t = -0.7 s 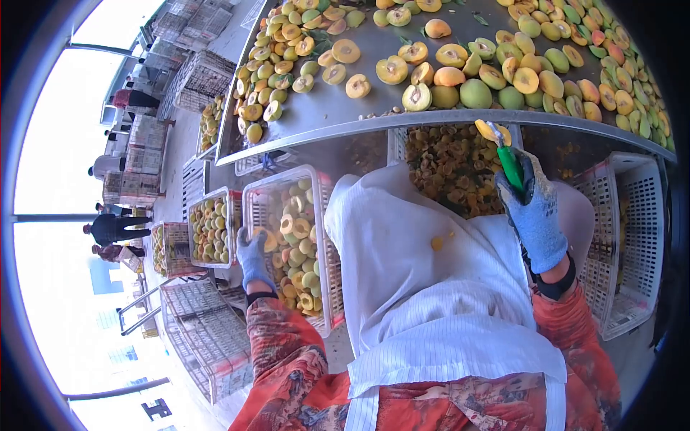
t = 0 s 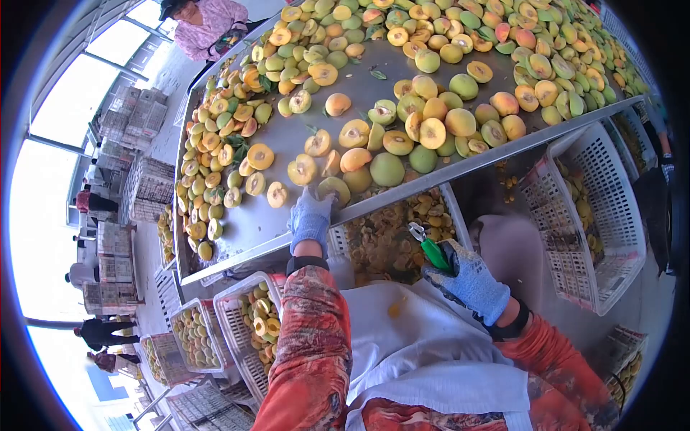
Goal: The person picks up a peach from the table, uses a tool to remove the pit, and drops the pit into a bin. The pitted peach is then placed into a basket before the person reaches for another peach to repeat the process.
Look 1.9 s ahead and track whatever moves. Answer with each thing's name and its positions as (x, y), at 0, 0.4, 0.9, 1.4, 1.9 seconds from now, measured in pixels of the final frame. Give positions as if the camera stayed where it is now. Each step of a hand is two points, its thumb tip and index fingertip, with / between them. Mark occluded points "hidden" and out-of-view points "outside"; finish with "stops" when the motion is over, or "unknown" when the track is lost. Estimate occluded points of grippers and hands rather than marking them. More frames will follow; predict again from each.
green-handled pitting tool: (429, 248) (423, 256) (365, 288) (370, 318) (364, 340)
yellow-green peach half: (333, 192) (314, 196) (317, 323) (315, 363) (325, 358)
left hand: (332, 196)/(312, 186) (315, 197)/(307, 181) (295, 284)/(338, 269) (302, 318)/(343, 310) (319, 322)/(329, 305)
right hand: (427, 271)/(440, 254) (419, 286)/(428, 275) (396, 300)/(372, 272) (404, 330)/(383, 304) (381, 359)/(374, 330)

